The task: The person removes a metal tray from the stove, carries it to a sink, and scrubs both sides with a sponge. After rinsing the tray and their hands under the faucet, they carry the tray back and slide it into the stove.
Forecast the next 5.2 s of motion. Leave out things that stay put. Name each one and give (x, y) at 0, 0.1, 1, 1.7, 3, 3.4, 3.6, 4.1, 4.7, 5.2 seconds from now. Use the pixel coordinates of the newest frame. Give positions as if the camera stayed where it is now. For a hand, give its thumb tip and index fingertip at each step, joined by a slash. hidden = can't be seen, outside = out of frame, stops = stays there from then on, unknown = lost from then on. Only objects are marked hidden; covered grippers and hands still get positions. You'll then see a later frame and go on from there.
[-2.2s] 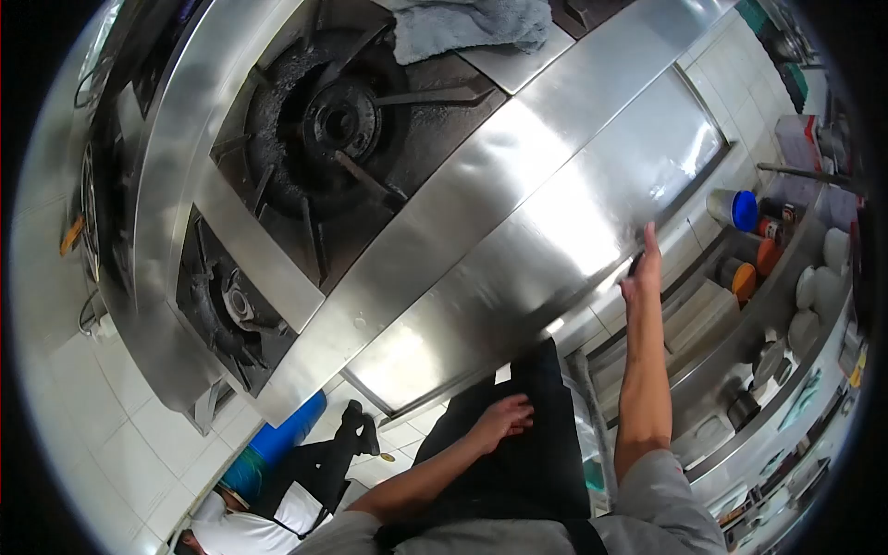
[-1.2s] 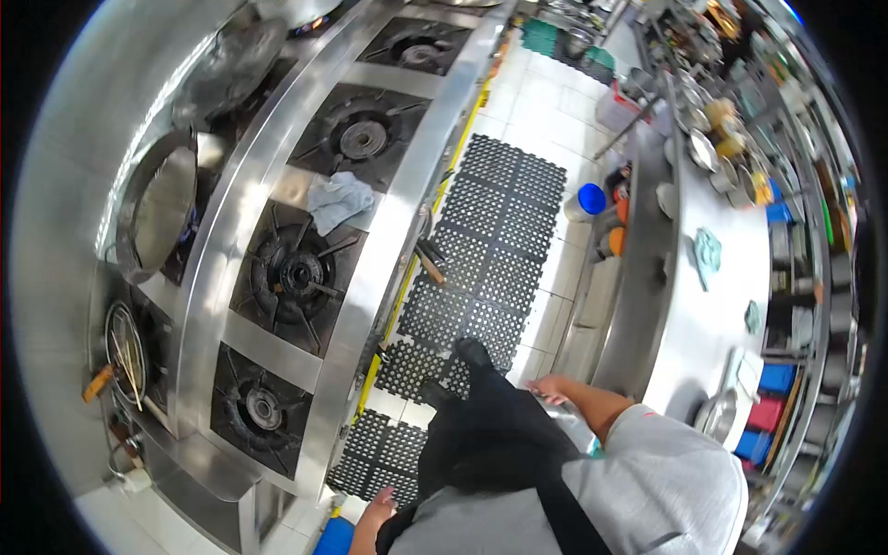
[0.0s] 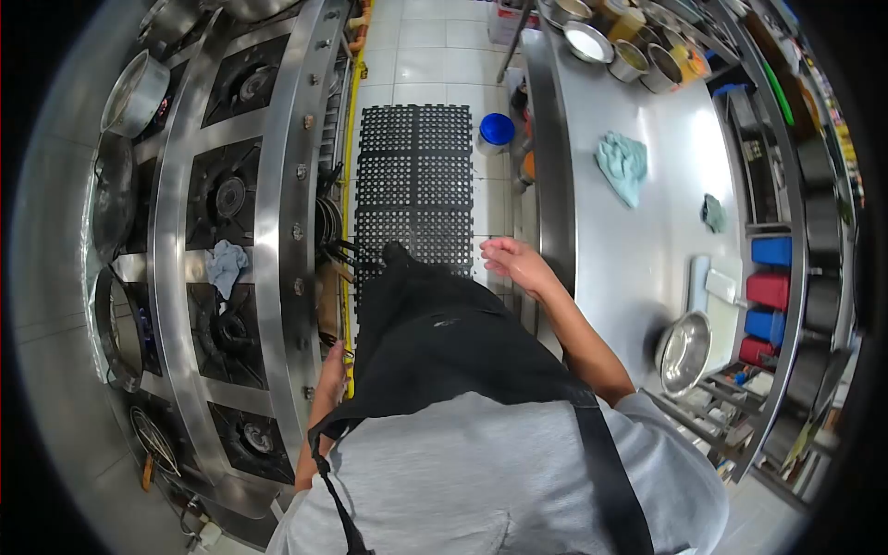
stained steel drip tray: hidden hidden hidden (331, 49) (367, 68) (395, 67) (404, 65) (404, 50) (331, 54) (204, 206)
left hand: (339, 342)/(346, 342) (339, 342)/(349, 345) (306, 336)/(331, 338) (377, 281)/(410, 296) (326, 133)/(329, 136) (355, 136)/(358, 138) (373, 129)/(374, 129) (384, 118)/(387, 114) (354, 182)/(358, 172) (332, 283)/(326, 269)
right hand: (489, 250)/(484, 249) (482, 230)/(478, 232) (414, 104)/(415, 112) (332, 47)/(323, 56) (385, 61)/(389, 63) (443, 61)/(445, 61) (455, 57)/(456, 58) (478, 34)/(479, 33) (424, 13)/(425, 13) (234, 96)/(231, 98)

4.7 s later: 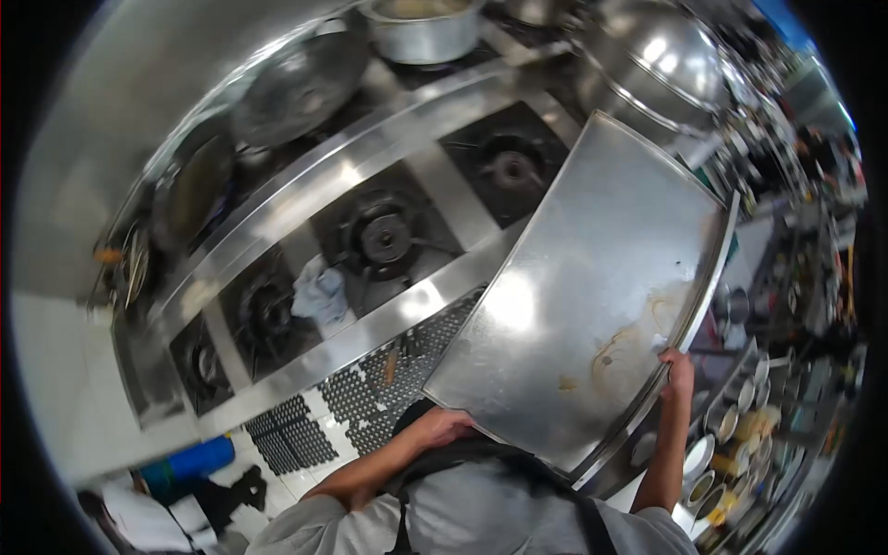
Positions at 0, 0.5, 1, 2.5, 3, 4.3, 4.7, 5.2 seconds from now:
stained steel drip tray: (590, 291) (354, 305) (167, 459) (103, 379) (99, 381) (110, 360) stops
green scouring sponge: hidden hidden hidden (116, 280) (116, 280) (100, 276) (102, 372) (138, 375)
left hand: (470, 422)/(480, 415) (377, 467)/(384, 455) (241, 534)/(235, 529) (93, 407)/(92, 405) (102, 402)/(102, 401) (105, 395)/(106, 396) stops
right hand: (667, 357)/(668, 353) (492, 244)/(488, 233) (167, 394)/(166, 388) (142, 386)/(143, 389) (121, 396)/(129, 401) (104, 280)/(103, 269) (100, 381)/(101, 373) (133, 372)/(136, 370)

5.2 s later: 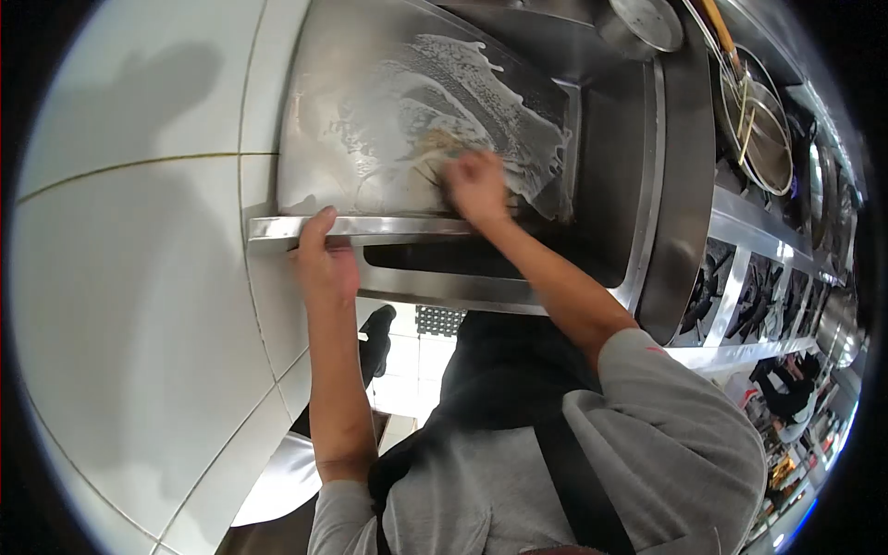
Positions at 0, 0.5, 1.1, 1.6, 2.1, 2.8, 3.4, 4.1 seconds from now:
stained steel drip tray: (416, 122) (435, 126) (434, 131) (405, 136) (400, 123) (402, 122) (419, 122) (420, 118)
green scouring sponge: (455, 180) (464, 176) (429, 158) (428, 182) (307, 180) (333, 2) (559, 93) (561, 93)
left hand: (325, 214)/(322, 209) (321, 214)/(322, 203) (331, 212)/(331, 199) (332, 210)/(330, 209) (344, 228)/(333, 204) (339, 246)/(342, 228) (344, 247)/(328, 203) (351, 245)/(336, 202)
right hand: (450, 167)/(462, 168) (460, 160)/(464, 157) (432, 148)/(434, 143) (427, 199)/(421, 192) (333, 202)/(309, 206) (321, 3)/outside (551, 93)/(562, 94) (543, 96)/(547, 97)

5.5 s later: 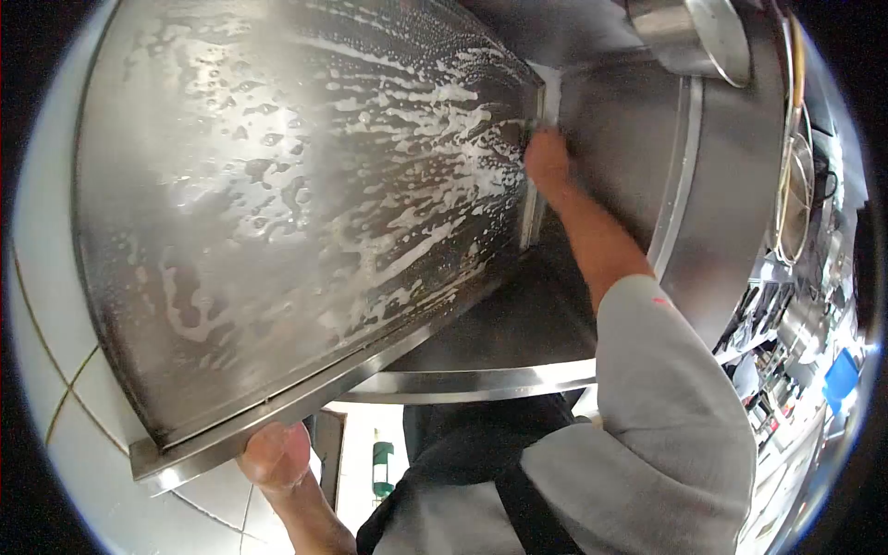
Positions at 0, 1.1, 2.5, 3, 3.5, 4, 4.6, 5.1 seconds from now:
stained steel drip tray: (305, 187) (301, 265) (304, 243) (316, 233) (336, 203) (314, 178) (252, 232) (254, 236)
green scouring sponge: (541, 136) (517, 226) (488, 233) (468, 248) (503, 229) (390, 65) (122, 10) (164, 443)
left hand: (268, 450)/(246, 400) (264, 410)/(265, 407) (269, 404)/(265, 359) (268, 400)/(262, 370) (279, 410)/(263, 355) (282, 416)/(275, 394) (321, 408)/(293, 373) (316, 407)/(281, 362)
right hand: (535, 142)/(543, 135) (505, 213)/(512, 201) (484, 242)/(490, 234) (466, 266)/(474, 257) (496, 223)/(500, 218) (404, 75)/(438, 50) unknown

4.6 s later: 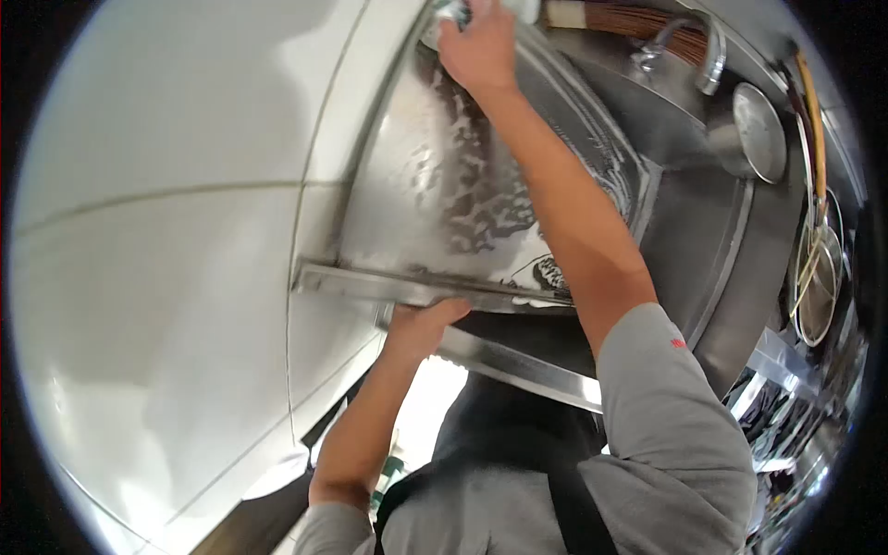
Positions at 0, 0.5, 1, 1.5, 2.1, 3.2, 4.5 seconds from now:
stained steel drip tray: (479, 180) (494, 179) (492, 216) (490, 226) (507, 195) (483, 177) (456, 127)
green scouring sponge: (452, 17) (376, 245) (460, 185) (457, 300) (548, 295) (589, 298) (768, 142)
left hand: (463, 308)/(454, 277) (459, 305)/(454, 265) (462, 304)/(464, 286) (406, 355)/(414, 327) (452, 304)/(440, 284) (464, 346)/(430, 308) (451, 284)/(416, 263)
right hand: (446, 24)/outside (405, 269)/(370, 261) (475, 186)/(464, 155) (443, 324)/(463, 290) (560, 284)/(556, 281) (592, 284)/(585, 285) (798, 150)/(780, 141)

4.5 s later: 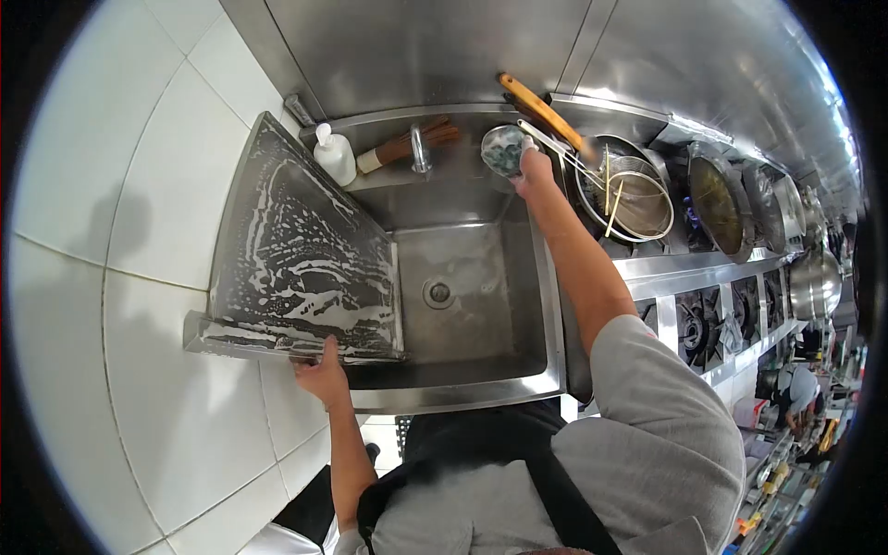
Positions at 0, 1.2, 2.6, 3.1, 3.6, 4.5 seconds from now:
stained steel drip tray: (305, 257) (287, 259) stops
left hand: (330, 340)/(309, 336) (399, 350)/(395, 345) (387, 165)/(396, 163) (388, 169)/(399, 170) (413, 181)/(429, 174) (415, 196)/(422, 191)
right hand: (527, 137)/(519, 144) (412, 181)/(422, 188) (420, 162)/(409, 161) (428, 169)/(413, 169) (462, 166)/(453, 162) (437, 188)/(426, 190)

